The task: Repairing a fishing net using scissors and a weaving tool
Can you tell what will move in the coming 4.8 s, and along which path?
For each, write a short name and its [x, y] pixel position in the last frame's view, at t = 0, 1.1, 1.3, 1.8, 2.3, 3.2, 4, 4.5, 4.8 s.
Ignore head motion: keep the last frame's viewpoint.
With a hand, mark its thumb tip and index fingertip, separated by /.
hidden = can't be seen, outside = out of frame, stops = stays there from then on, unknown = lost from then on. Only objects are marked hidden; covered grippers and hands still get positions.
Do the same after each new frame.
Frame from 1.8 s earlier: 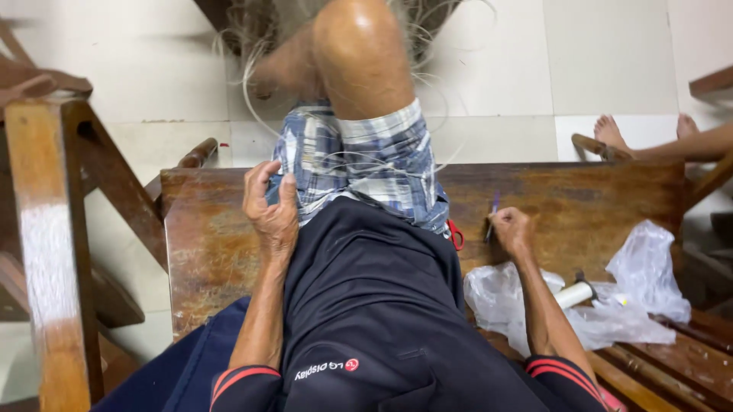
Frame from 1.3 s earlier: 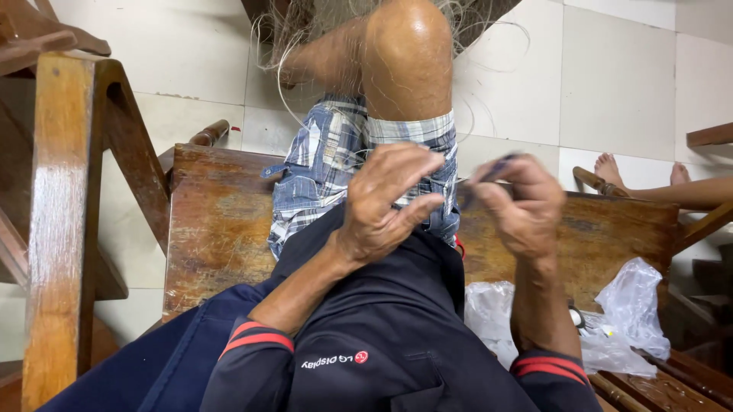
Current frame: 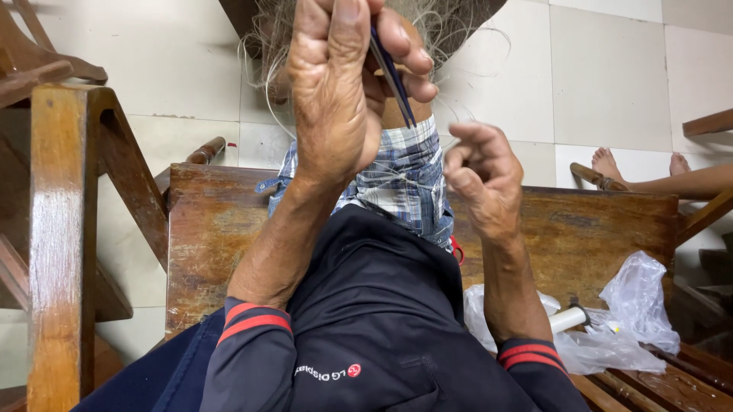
purple netting needle: [384, 59] [317, 82] [283, 82] [311, 99] [370, 133] [375, 142] [289, 123] [247, 22] outside
translucent nylon fishing net: [407, 23] [407, 23] [407, 23] [407, 23] [328, 47] outside outside outside outside
left hand: [349, 3]/[369, 12] [263, 14]/[291, 20] [247, 32]/[277, 38] [315, 94]/[330, 95] [378, 135]/[377, 119] [389, 140]/[380, 117] [289, 115]/[303, 114] [240, 12]/[268, 29] outside
right hand: [449, 172]/[452, 131] [346, 160]/[358, 169] [392, 153]/[395, 151] [426, 108]/[443, 70] [448, 92]/[449, 63] [438, 49]/[442, 55] [444, 55]/[444, 59] [479, 71]/[486, 52] [426, 90]/[427, 71]

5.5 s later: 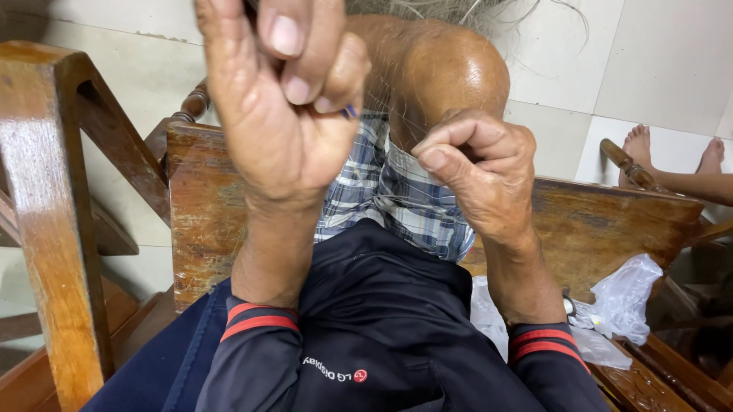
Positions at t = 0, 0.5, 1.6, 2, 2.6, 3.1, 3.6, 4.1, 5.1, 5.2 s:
purple netting needle: [300, 51] [415, 102] [255, 30] [186, 15] [312, 100] [406, 127] [380, 73] [375, 52] [391, 40] [395, 42]
translucent nylon fishing net: [424, 34] [408, 15] [427, 23] [431, 25] [421, 21] [395, 21] [399, 13] [411, 10] [417, 8] [418, 9]
left hand: outside/[271, 42] [450, 102]/[435, 97] [323, 10]/[312, 34] outside/[240, 28] [337, 81]/[340, 58] [435, 133]/[429, 132] [414, 75]/[410, 84] [400, 48]/[397, 56] [402, 41]/[404, 44] [407, 46]/[408, 45]
right hand: [426, 150]/[425, 150] [448, 134]/[449, 132] [502, 99]/[494, 108] [509, 101]/[501, 108] [443, 146]/[452, 151] [438, 129]/[448, 132] [456, 89]/[465, 98] [469, 79]/[476, 84] [464, 76]/[468, 80] [465, 76]/[469, 80]

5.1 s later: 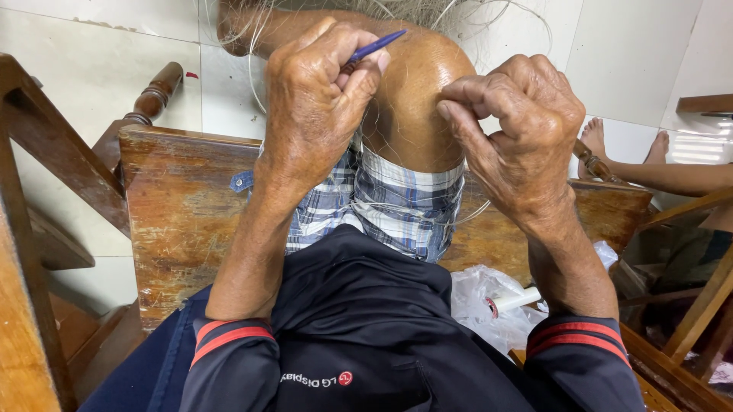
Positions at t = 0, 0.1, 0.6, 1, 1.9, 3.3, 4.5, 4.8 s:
purple netting needle: [366, 50] [371, 52] [367, 47] [381, 60] [364, 51] [374, 43] stops
translucent nylon fishing net: [395, 23] [396, 24] [404, 21] [401, 23] [399, 26] [411, 39] stops
left hand: [379, 52]/[380, 55] [383, 57]/[385, 56] [396, 58]/[381, 78] [404, 68]/[385, 87] [388, 58]/[382, 62] [390, 52]/[370, 74] [394, 53]/[374, 75] [398, 53]/[368, 78]
right hand: [443, 89]/[447, 94] [443, 89]/[448, 94] [446, 86]/[450, 90] [432, 92]/[451, 95] [440, 97]/[457, 96] [442, 84]/[455, 89] [436, 82]/[447, 85] [427, 79]/[446, 79]

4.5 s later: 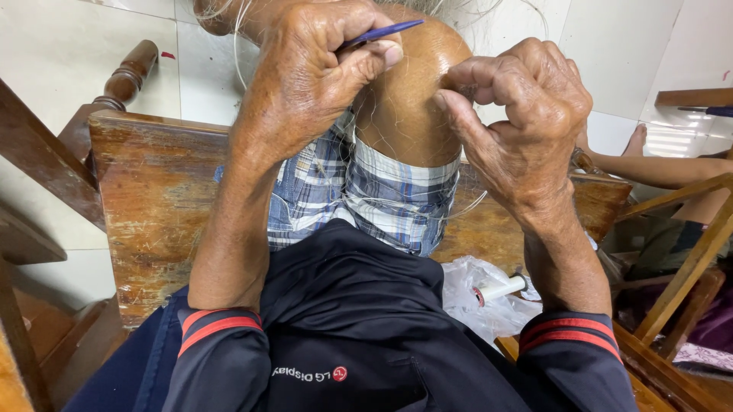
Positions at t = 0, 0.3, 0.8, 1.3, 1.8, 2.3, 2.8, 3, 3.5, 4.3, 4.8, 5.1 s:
purple netting needle: [373, 34] [377, 33] [386, 37] [378, 40] [376, 41] [331, 68] [343, 110] [354, 117] [364, 130] [365, 122] [357, 121] [339, 116]
translucent nylon fishing net: [418, 29] [420, 26] [423, 19] [419, 18] [419, 16] [395, 21] [374, 28] [379, 26] [369, 23] [364, 28] [363, 27] [355, 23]
left hand: [398, 43]/[375, 68] [402, 44]/[369, 70] [411, 49]/[378, 69] [407, 48]/[387, 70] [407, 46]/[395, 62] [366, 62]/[356, 69] [379, 101]/[375, 115] [395, 113]/[392, 121] [403, 129]/[409, 123] [406, 122]/[404, 125] [394, 117]/[394, 124] [377, 112]/[385, 121]
right hand: [441, 76]/[453, 80] [432, 73]/[452, 74] [440, 61]/[456, 67] [456, 56]/[463, 76] [462, 69]/[467, 88] [455, 94]/[463, 110] [433, 123]/[443, 135] [414, 138]/[426, 150] [421, 116]/[427, 134] [428, 106]/[435, 123] [417, 97]/[421, 102] [431, 87]/[420, 39]

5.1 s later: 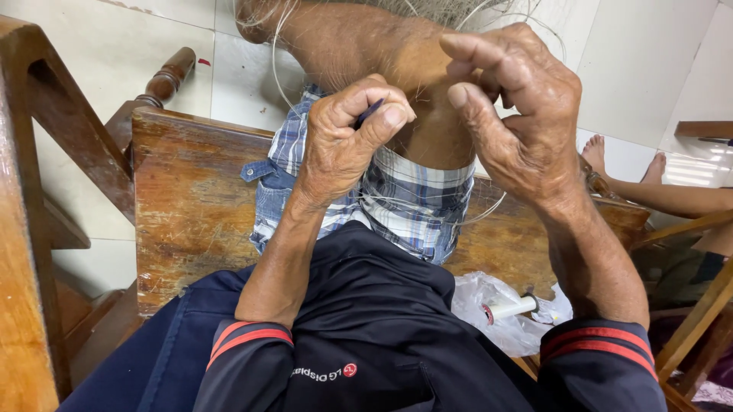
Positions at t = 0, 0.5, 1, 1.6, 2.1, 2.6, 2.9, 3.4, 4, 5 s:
purple netting needle: [368, 112] [370, 109] [359, 102] [360, 105] [363, 106] [365, 108] [366, 111] [376, 118] [386, 126] [376, 122]
left hand: [404, 109]/[409, 120] [406, 107]/[406, 119] [392, 99]/[393, 117] [397, 100]/[394, 118] [399, 102]/[396, 113] [400, 104]/[393, 124] [402, 103]/[398, 120] [405, 106]/[401, 115] [413, 110]/[411, 87] [405, 117]/[402, 116]
right hand: [456, 87]/[448, 45] [412, 94]/[408, 92] [422, 84]/[422, 97] [416, 86]/[420, 96] [415, 82]/[421, 93] [423, 86]/[433, 113] [439, 82]/[434, 112] [419, 90]/[437, 104] [427, 91]/[442, 101] [426, 94]/[426, 95]

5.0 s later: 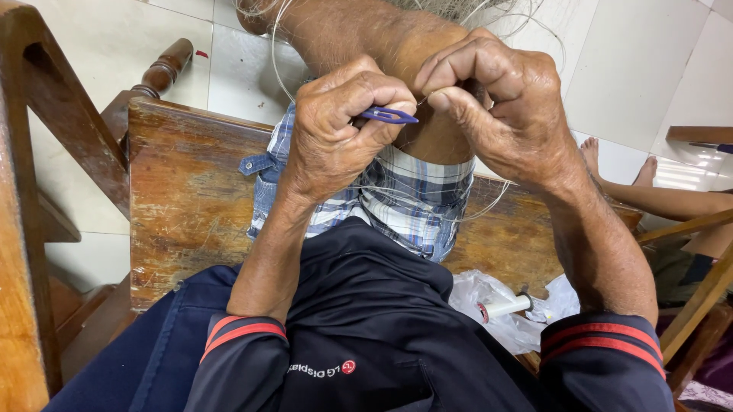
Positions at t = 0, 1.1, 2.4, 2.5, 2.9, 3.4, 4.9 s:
purple netting needle: [384, 116] [378, 114] [395, 132] [398, 133] [401, 135] [385, 144] [340, 165]
left hand: [413, 111]/[409, 111] [418, 114]/[417, 113] [421, 124]/[422, 121] [420, 124]/[423, 121] [422, 124]/[425, 122] [409, 125]/[411, 115] [368, 145]/[369, 143]
right hand: [435, 89]/[433, 90] [434, 97]/[451, 65] [450, 106]/[451, 114] [455, 106]/[456, 115] [440, 111]/[445, 116] [436, 94]/[443, 111] [463, 79]/[464, 96]

